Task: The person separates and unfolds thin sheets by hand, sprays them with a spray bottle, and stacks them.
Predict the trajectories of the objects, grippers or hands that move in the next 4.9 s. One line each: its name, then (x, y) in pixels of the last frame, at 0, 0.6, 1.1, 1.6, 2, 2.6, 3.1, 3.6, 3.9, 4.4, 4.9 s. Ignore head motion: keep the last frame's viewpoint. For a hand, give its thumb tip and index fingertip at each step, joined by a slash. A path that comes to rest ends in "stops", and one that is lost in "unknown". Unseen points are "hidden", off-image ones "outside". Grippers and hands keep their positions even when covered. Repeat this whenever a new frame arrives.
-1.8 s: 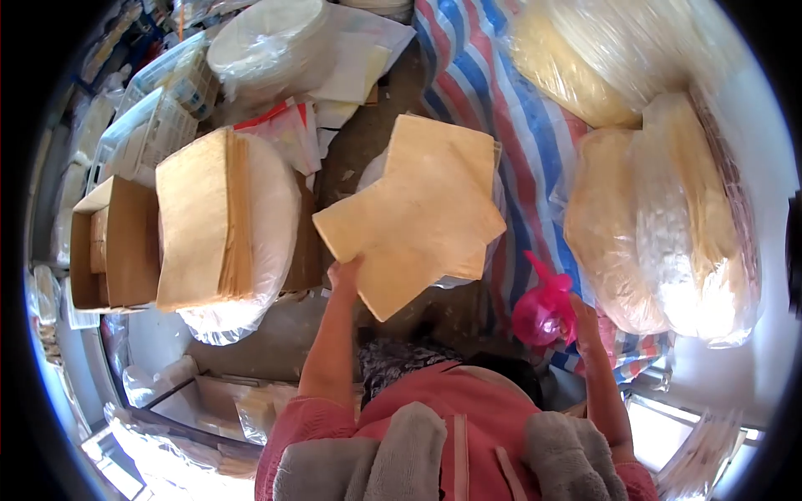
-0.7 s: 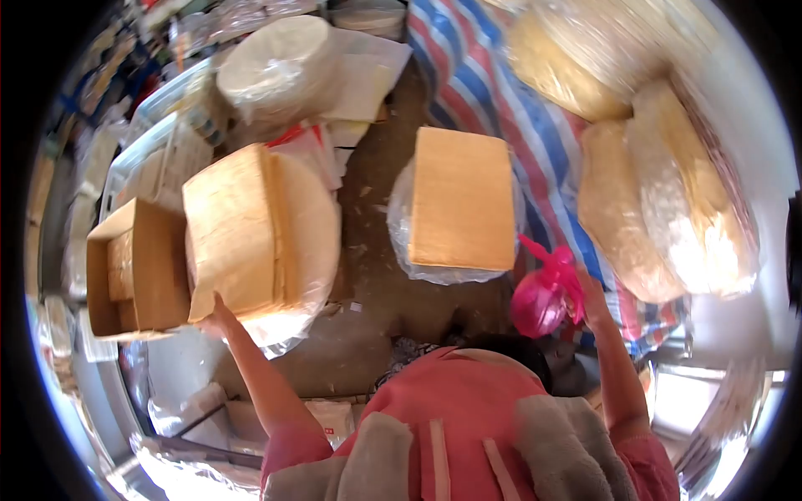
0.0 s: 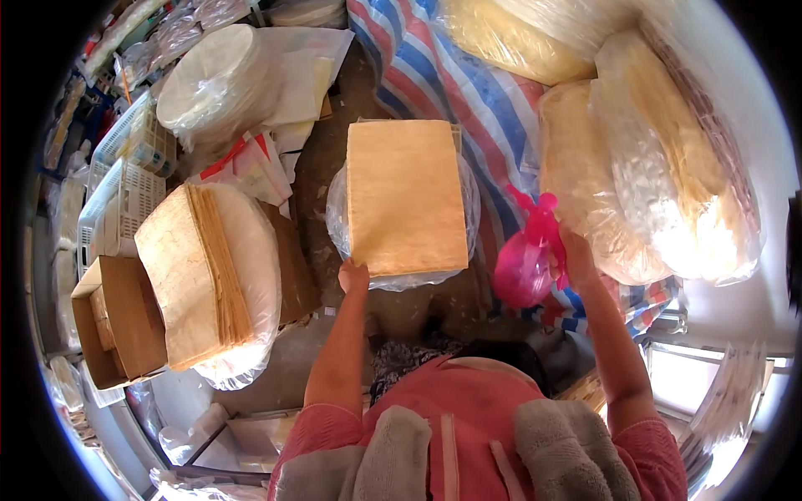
pink spray bottle: (528, 261) (523, 274) (657, 343) (664, 305) stops
bundle of thin tan sheets: (406, 197) (406, 197) (406, 197) (406, 197) (404, 193) (399, 181) (458, 162) (395, 185) (396, 190) (387, 198) (387, 198)
left hand: (365, 264)/(356, 261) (363, 262)/(351, 261) (359, 256)/(349, 265) (365, 263)/(353, 269) (367, 265)/(356, 265) (365, 257)/(357, 258) (374, 192)/(377, 178) (414, 164)/(390, 157) (403, 168)/(405, 169) (412, 191)/(402, 175) (402, 196)/(397, 177)
right hand: (563, 222)/(549, 247) (574, 252)/(553, 268) (705, 341)/(689, 344) (698, 329)/(685, 327) (500, 264)/(504, 257) (352, 223)/(366, 180) (456, 174)/(459, 122) (405, 213)/(412, 173) (399, 218)/(411, 178) (410, 226)/(418, 189) (420, 217)/(419, 195)

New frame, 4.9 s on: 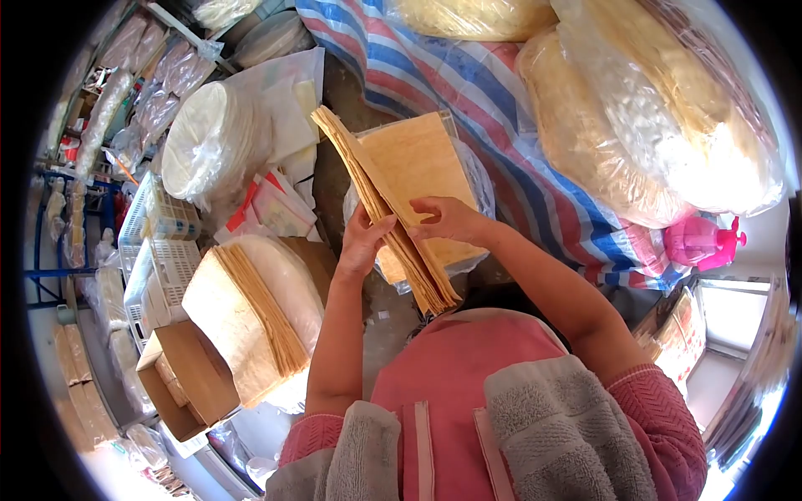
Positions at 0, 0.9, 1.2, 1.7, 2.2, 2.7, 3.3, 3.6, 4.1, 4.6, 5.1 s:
bundle of thin tan sheets: (388, 213) (386, 211) (386, 210) (384, 210) (384, 210) (404, 197) (407, 205) (397, 207) (393, 204) (405, 208) (400, 203)
left hand: (392, 216)/(386, 196) (388, 220)/(384, 197) (387, 221)/(385, 197) (386, 218)/(383, 198) (386, 219)/(384, 204) (386, 201)/(374, 189) (369, 220)/(353, 215) (388, 202)/(383, 203) (392, 199)/(391, 203) (369, 216)/(360, 208) (393, 197)/(391, 201)
right hand: (411, 233)/(411, 206) (403, 228)/(407, 206) (395, 215)/(401, 204) (392, 217)/(395, 207) (395, 214)/(396, 203) (386, 203)/(389, 197) (441, 174)/(440, 166) (410, 199)/(414, 191) (409, 206)/(406, 189) (437, 183)/(433, 176) (411, 203)/(414, 184)

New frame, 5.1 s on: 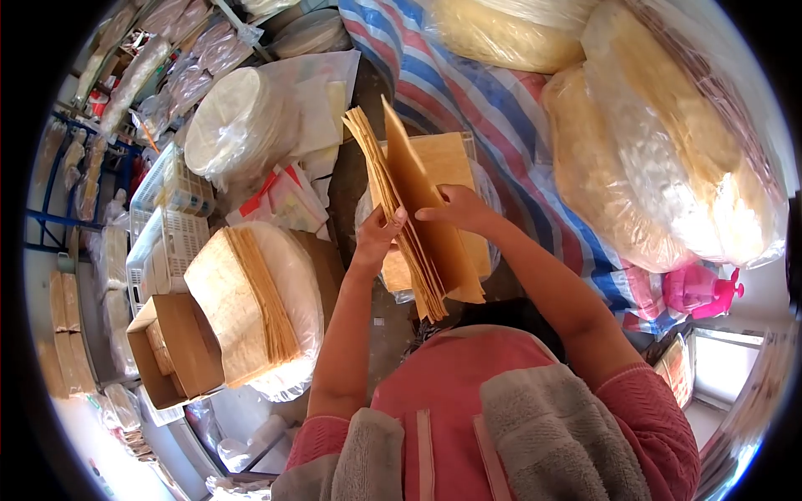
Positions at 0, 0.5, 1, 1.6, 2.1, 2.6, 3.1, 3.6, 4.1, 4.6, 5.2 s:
left hand: (404, 208)/(402, 212) (405, 213)/(401, 211) (369, 228)/(364, 215) (404, 213)/(400, 201) (401, 219)/(397, 207) (396, 222)/(389, 205) (386, 231)/(375, 216) (397, 227)/(392, 211) (401, 226)/(395, 207) (396, 220)/(390, 209) (392, 230)/(389, 217)
right hand: (420, 217)/(427, 199) (420, 213)/(422, 191) (466, 193)/(462, 183) (412, 231)/(422, 190) (413, 234)/(417, 187) (416, 230)/(419, 188) (428, 218)/(425, 198) (416, 231)/(420, 204) (410, 238)/(415, 206) (409, 232)/(411, 209) (428, 226)/(431, 200)

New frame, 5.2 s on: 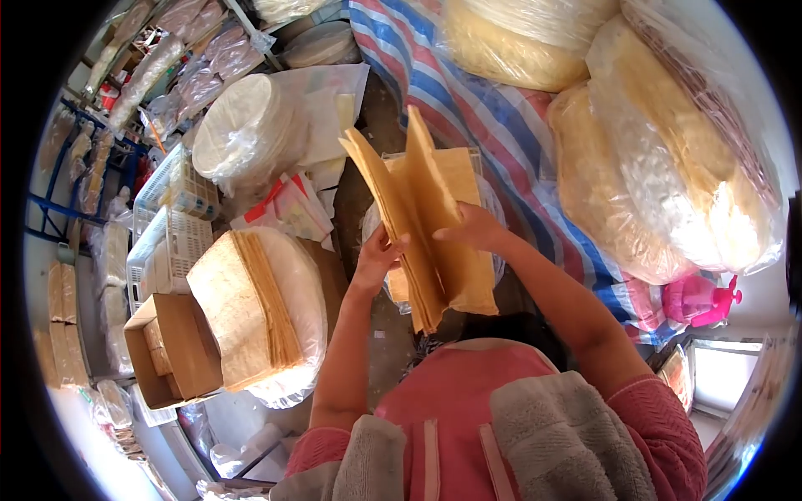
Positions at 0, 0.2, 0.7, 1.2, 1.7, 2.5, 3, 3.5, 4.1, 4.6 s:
left hand: (405, 237)/(401, 225) (419, 230)/(415, 218) (409, 236)/(398, 218) (397, 241)/(394, 228) (409, 236)/(410, 223) (413, 234)/(410, 216) (402, 233)/(408, 223) (405, 228)/(413, 229) (401, 232)/(399, 215) (373, 244)/(375, 234)
right hand: (440, 234)/(443, 209) (427, 245)/(430, 211) (425, 241)/(424, 214) (449, 228)/(451, 210) (428, 238)/(432, 213) (417, 248)/(429, 213) (423, 244)/(428, 215) (412, 247)/(419, 213) (421, 242)/(427, 215) (463, 222)/(467, 203)

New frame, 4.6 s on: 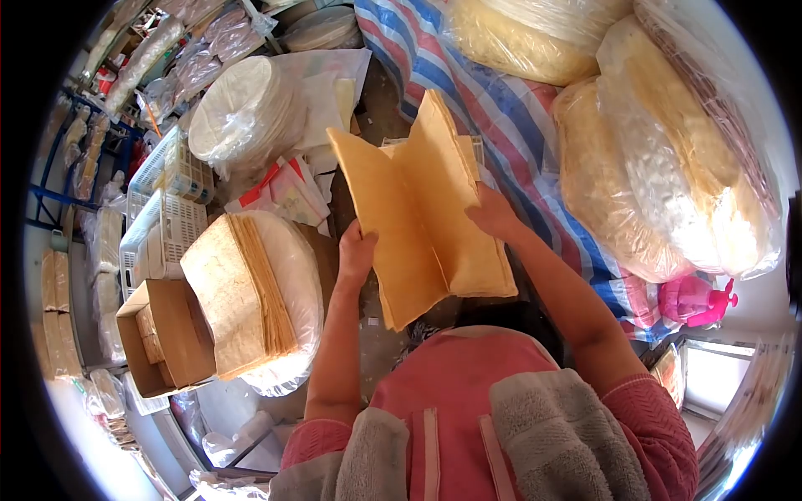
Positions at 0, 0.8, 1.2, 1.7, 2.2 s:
left hand: (375, 229)/(377, 219) (402, 221)/(404, 215) (358, 243)/(362, 231) (423, 215)/(415, 202) (421, 215)/(419, 204)
right hand: (468, 210)/(472, 191) (429, 230)/(440, 191) (477, 205)/(480, 187) (438, 225)/(452, 195) (423, 240)/(438, 195)

